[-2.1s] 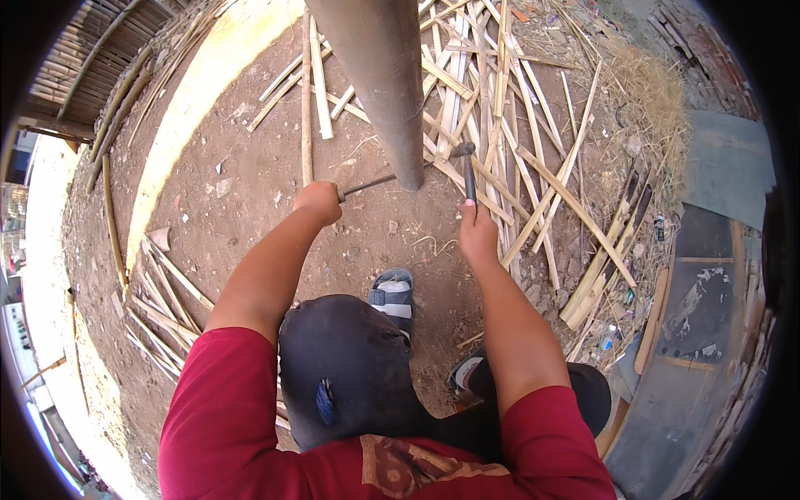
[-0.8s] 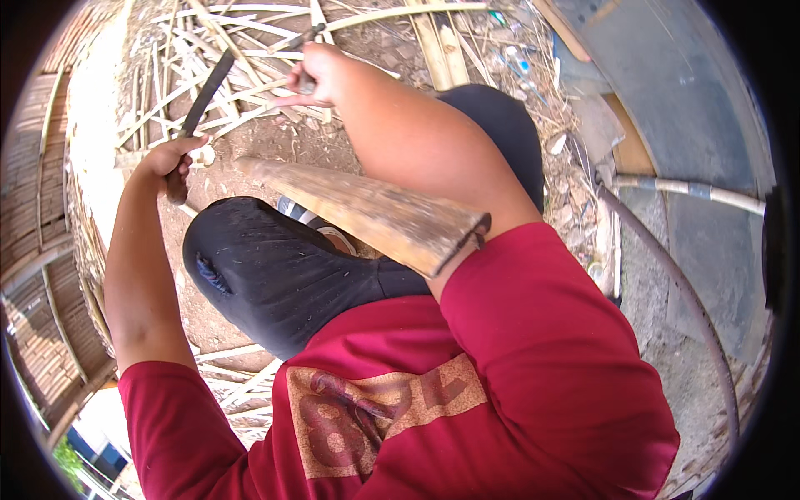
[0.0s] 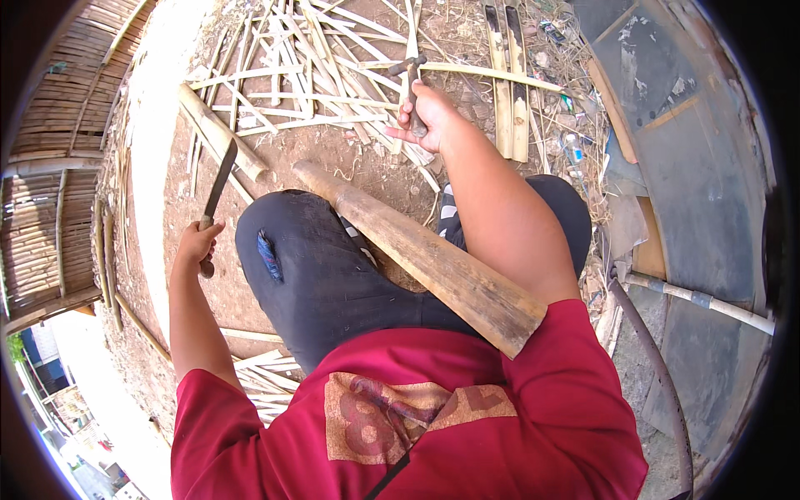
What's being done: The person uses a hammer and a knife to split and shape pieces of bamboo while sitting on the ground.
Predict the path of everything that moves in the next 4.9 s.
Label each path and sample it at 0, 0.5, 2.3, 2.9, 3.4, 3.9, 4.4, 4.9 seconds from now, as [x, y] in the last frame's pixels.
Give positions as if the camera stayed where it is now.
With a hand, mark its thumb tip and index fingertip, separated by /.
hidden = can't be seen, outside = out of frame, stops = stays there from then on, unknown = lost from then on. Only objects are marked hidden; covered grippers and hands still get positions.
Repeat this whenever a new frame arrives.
ball-peen hammer: [412, 90] [401, 88] outside outside outside outside outside outside
split bamboo half with a dark end: [406, 244] [403, 247] [278, 46] [283, 40] [357, 25] [373, 26] [382, 33] [396, 35]
left hand: [224, 223]/[214, 231] [226, 244]/[206, 238] [230, 67]/[280, 16] [241, 35]/[259, 37] [315, 31]/[330, 29] unknown
right hand: [414, 84]/[403, 97] [400, 82]/[390, 101] outside/[455, 31] outside/[446, 28] [393, 13]/[413, 19] [418, 8]/[444, 16] [418, 5]/[441, 4] [428, 8]/[455, 6]

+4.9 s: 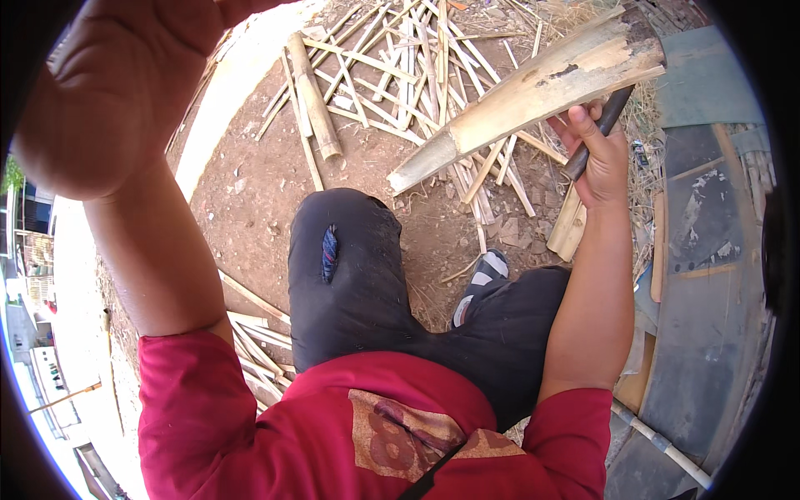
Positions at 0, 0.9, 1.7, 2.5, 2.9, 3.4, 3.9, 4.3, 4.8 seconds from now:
ball-peen hammer: [610, 112] [630, 137] [605, 129] [623, 145] [616, 121] [623, 126] [633, 134] [633, 132] [556, 45]
split bamboo half with a dark end: [519, 102] [458, 141] [469, 147] [458, 117] [415, 30] [298, 74] [334, 71] [384, 57] [424, 49]
right hand: [570, 104]/[588, 112] [609, 113]/[605, 120] [590, 128]/[585, 136] [604, 141]/[596, 150] [588, 106]/[577, 112] [606, 113]/[592, 114] [616, 119]/[602, 119] [614, 119]/[599, 121] [496, 87]/[504, 84]

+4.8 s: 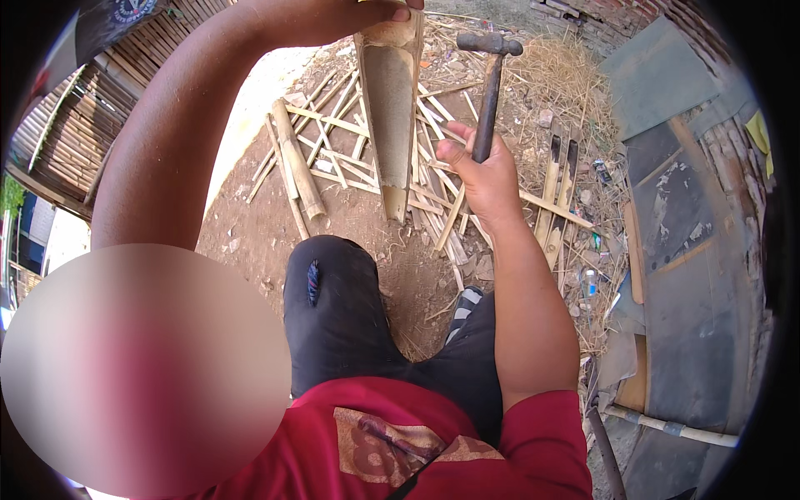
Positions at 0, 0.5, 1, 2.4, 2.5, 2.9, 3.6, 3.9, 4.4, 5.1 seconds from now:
ball-peen hammer: [489, 95] [481, 79] [504, 89] [445, 64] [447, 63] [442, 67] [482, 56] outside outside outside
large knife with wooden handle: [300, 281] [300, 281] [306, 297] [320, 44] [328, 38] [346, 26] [327, 22] [308, 16] [317, 20] [315, 21]
split bamboo half with a dark end: [391, 115] [419, 131] [453, 132] [389, 99] [390, 98] [382, 101] [357, 103] [349, 104] [355, 112] [356, 114]
left hand: [388, 4]/[410, 1] [404, 20]/outside [308, 323]/[286, 319] [236, 126]/[248, 159] [241, 116]/[251, 152] [260, 90]/[270, 126] [248, 79]/[229, 109] [234, 63]/[216, 97] [230, 71]/[208, 106] [236, 76]/[209, 109]
right hand: [444, 140]/[453, 136] [414, 128]/[437, 133] [438, 102]/[461, 123] [390, 89]/[408, 93] [390, 89]/[409, 93] [386, 93]/[403, 96] [437, 88]/[445, 106] outside/[546, 5] outside outside

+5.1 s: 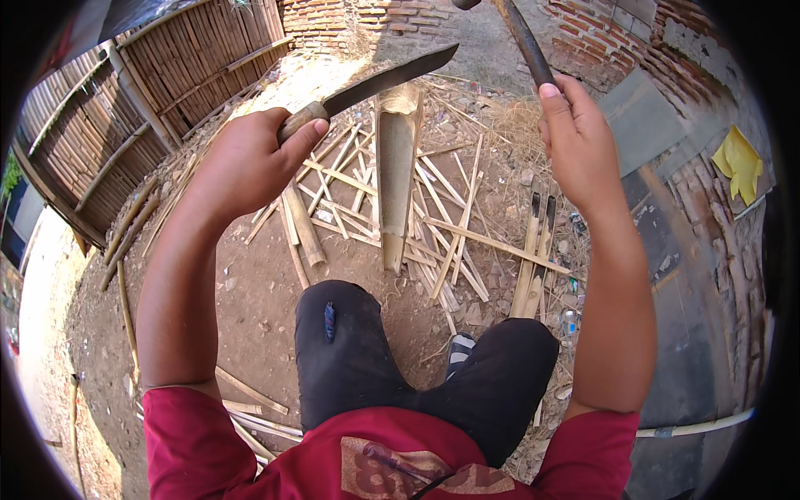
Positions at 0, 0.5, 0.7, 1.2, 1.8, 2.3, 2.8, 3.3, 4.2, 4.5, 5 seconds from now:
ball-peen hammer: [526, 44] [513, 62] [521, 47] [525, 70] [510, 71] [533, 45] [550, 45] [515, 59] [528, 47] [548, 44] [512, 60]
right hand: [540, 94]/[534, 100] [543, 100]/[539, 110] [544, 95]/[539, 103] [562, 109]/[557, 119] [548, 99]/[547, 107] [560, 84]/[554, 96] [561, 95]/[557, 100] [553, 92]/[549, 95] [554, 91]/[552, 95] [556, 95]/[551, 102] [548, 94]/[544, 99]

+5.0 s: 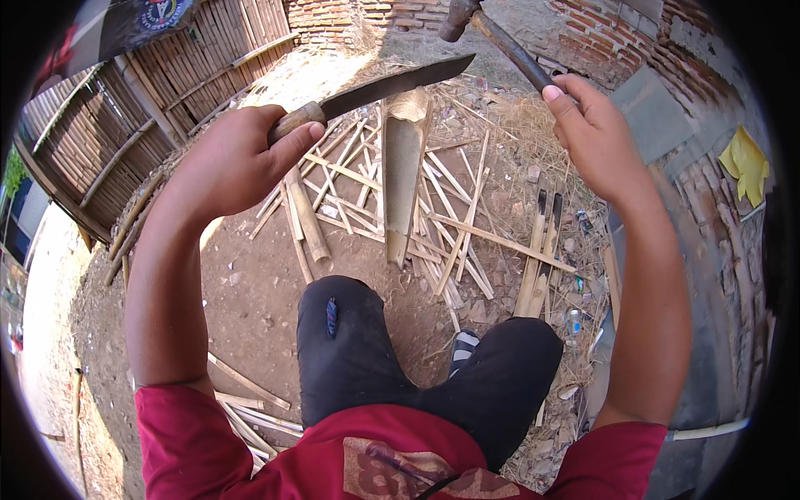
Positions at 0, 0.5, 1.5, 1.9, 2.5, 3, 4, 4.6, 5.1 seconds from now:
ball-peen hammer: [514, 52] [535, 122] [500, 150] [544, 61] [581, 31] [603, 45] [580, 44] [531, 68] [599, 26]
large knife with wooden handle: [374, 90] [371, 83] [382, 87] [388, 87] [393, 96] [398, 99] [388, 93] [387, 93] [372, 94]
left hand: [315, 134]/[275, 144] [292, 140]/[274, 120] [299, 140]/[278, 127] [297, 137]/[283, 131] [295, 141]/[284, 137] [294, 147]/[286, 141] [287, 142]/[280, 138] [284, 141]/[278, 138] [273, 146]/[270, 142]
right hand: [551, 87]/[547, 93] [538, 161]/[521, 169] [488, 189]/[477, 189] [561, 112]/[556, 125] [591, 75]/[580, 98] [599, 100]/[588, 124] [598, 96]/[595, 122] [568, 99]/[576, 125] [595, 60]/[592, 87]

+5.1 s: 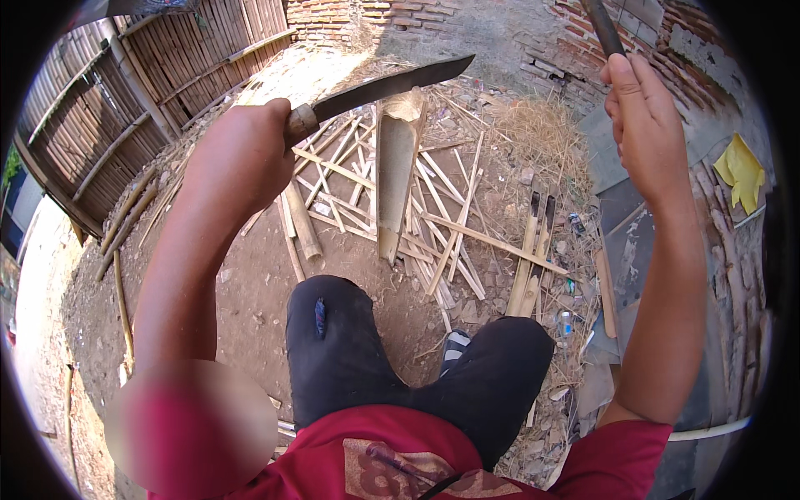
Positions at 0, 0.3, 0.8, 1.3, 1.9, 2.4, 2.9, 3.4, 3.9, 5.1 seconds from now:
ball-peen hammer: [605, 31] [535, 52] [613, 29] [564, 50] [574, 29] [604, 21] [508, 76] [529, 26] [591, 23] [554, 35]
large knife with wooden handle: [374, 90] [377, 85] [389, 96] [387, 92] [369, 92] [372, 94] [373, 91] [360, 94] [358, 97] [367, 98]
left hand: [273, 140]/[269, 136] [275, 138]/[272, 132] [280, 146]/[279, 136] [281, 144]/[279, 135] [271, 147]/[270, 138] [271, 149]/[270, 138] [270, 149]/[268, 139] [264, 149]/[262, 142] [258, 154]/[256, 146] [264, 151]/[264, 142]
right hand: [600, 65]/[596, 91] [568, 95]/[571, 120] [614, 63]/[605, 92] [576, 94]/[579, 117] [585, 63]/[586, 96] [584, 66]/[577, 90] [550, 96]/[564, 117] [560, 64]/[564, 91] [581, 68]/[577, 100] [548, 87]/[558, 107]

